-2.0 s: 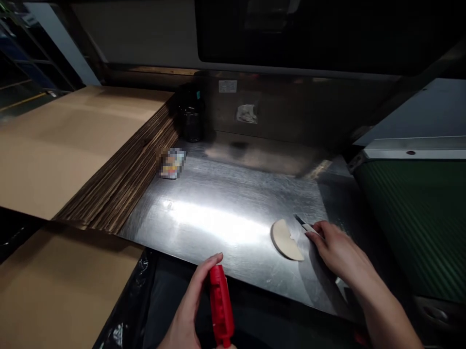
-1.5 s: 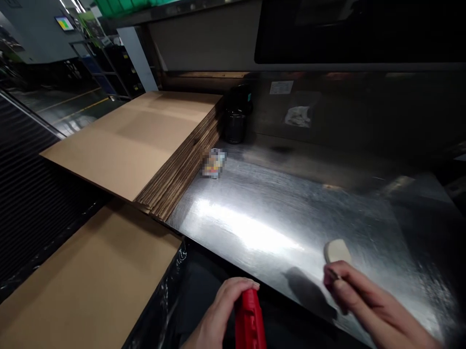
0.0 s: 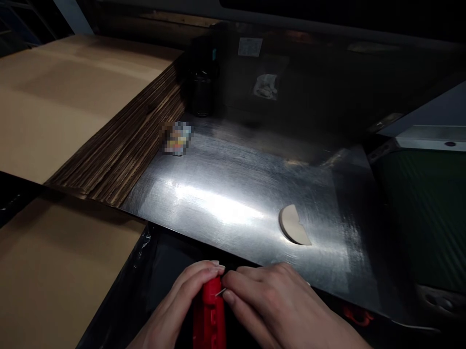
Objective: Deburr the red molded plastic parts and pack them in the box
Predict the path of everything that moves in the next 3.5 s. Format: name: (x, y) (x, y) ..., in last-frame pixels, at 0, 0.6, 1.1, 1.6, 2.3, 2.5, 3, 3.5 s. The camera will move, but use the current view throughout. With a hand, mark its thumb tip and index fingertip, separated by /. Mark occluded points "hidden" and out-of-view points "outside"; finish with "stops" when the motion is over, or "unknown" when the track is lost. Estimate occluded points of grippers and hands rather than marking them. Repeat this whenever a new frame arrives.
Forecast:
red molded plastic part: (210, 315) (209, 323) (205, 316) (191, 272) (190, 249) (184, 251) (177, 253) (173, 252)
slim metal deburring tool: (222, 292) (219, 302) (243, 253) (328, 227) (329, 234) stops
beige half-round pad: (293, 226) (293, 226) (293, 226) (293, 226) (234, 261) (221, 257) (212, 258) (207, 262)
left hand: (216, 343)/(216, 271) (210, 335)/(219, 278) outside/(218, 270) (169, 302)/(186, 235) (200, 268)/(175, 224) (204, 266)/(168, 227) (199, 265)/(164, 230) (195, 265)/(162, 229)
right hand: (226, 287)/(236, 307) (223, 301)/(235, 323) (239, 256)/(246, 281) (324, 211)/(326, 203) (237, 260)/(234, 255) (220, 266)/(215, 263) (215, 263)/(209, 258) (212, 265)/(206, 261)

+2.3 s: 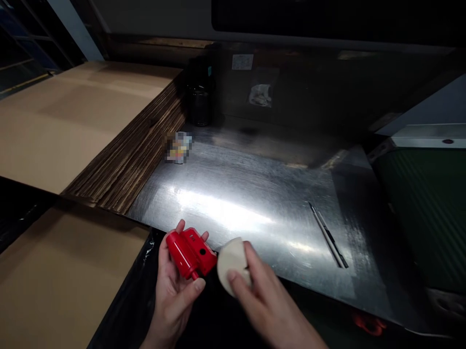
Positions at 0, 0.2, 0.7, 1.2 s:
red molded plastic part: (191, 253) (184, 254) (178, 257) (175, 256)
beige half-round pad: (232, 264) (219, 260) (211, 261) (206, 264)
left hand: (200, 271)/(176, 229) (203, 268)/(170, 232) (198, 268)/(167, 235) (195, 268)/(164, 234)
right hand: (236, 263)/(234, 259) (220, 269)/(215, 266) (215, 267)/(209, 261) (212, 269)/(207, 265)

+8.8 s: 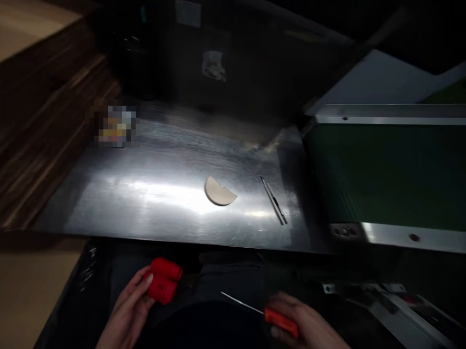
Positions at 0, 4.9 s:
right hand: (278, 325)/(263, 315) (465, 107)/(455, 78)

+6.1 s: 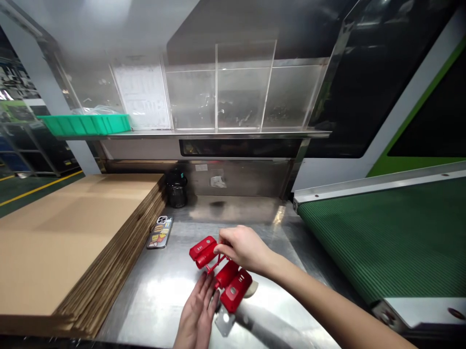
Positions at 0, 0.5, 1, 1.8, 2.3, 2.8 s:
red molded plastic part: (204, 251) (196, 287) (197, 295) (188, 296) (178, 302) (165, 310)
red molded plastic part: (233, 284) (245, 297) (247, 309) (234, 301) (239, 317) outside
thin red plastic sprue: (217, 263) (221, 290) (223, 295) (214, 282) (198, 286) (178, 293)
left hand: (194, 290)/(206, 274) (200, 308)/(198, 281) (202, 305)/(201, 284) (198, 298)/(196, 281) unknown
right hand: (216, 248)/(225, 252) (219, 267)/(232, 267) (221, 268)/(226, 265) outside/(236, 264) outside/(244, 278) (294, 344)/(242, 344)

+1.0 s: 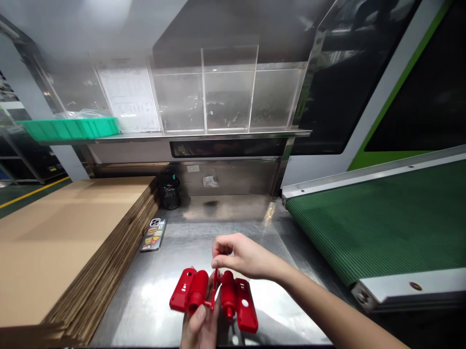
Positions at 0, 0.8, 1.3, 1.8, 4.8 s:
red molded plastic part: (189, 291) (182, 294) (172, 300) (159, 307) outside
red molded plastic part: (239, 301) (228, 294) (232, 309) (252, 338) (247, 251)
thin red plastic sprue: (214, 289) (207, 278) (191, 283) (171, 290) hidden
right hand: (211, 263)/(217, 260) (240, 336)/(228, 259) outside/(235, 272) (278, 325)/(233, 332) outside

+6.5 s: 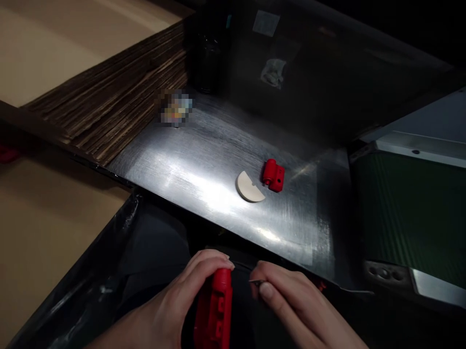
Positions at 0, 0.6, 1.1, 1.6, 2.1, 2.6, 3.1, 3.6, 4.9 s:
slim metal deburring tool: (256, 282) (234, 298) (236, 297) (237, 302) (239, 303) (240, 298) (298, 207) (307, 220) (307, 220)
beige half-round pad: (248, 188) (248, 188) (248, 188) (248, 188) (248, 188) (248, 188) (248, 188) (240, 183) (205, 242)
red molded plastic part: (215, 310) (217, 324) (219, 325) (219, 328) (220, 329) (215, 323) (213, 276) (189, 259) (179, 238)
left hand: outside/(229, 267) outside/(232, 279) outside/(233, 277) outside/(238, 278) outside/(240, 275) outside/(237, 272) (217, 326)/(212, 235) (180, 296)/(186, 218) (205, 252)/(171, 210)
right hand: (259, 286)/(250, 295) (236, 299)/(239, 317) (239, 300)/(240, 319) (237, 304)/(239, 327) (239, 305)/(247, 332) (240, 299)/(250, 326) (292, 210)/(288, 203) (245, 190)/(247, 176) (208, 249)/(207, 251)

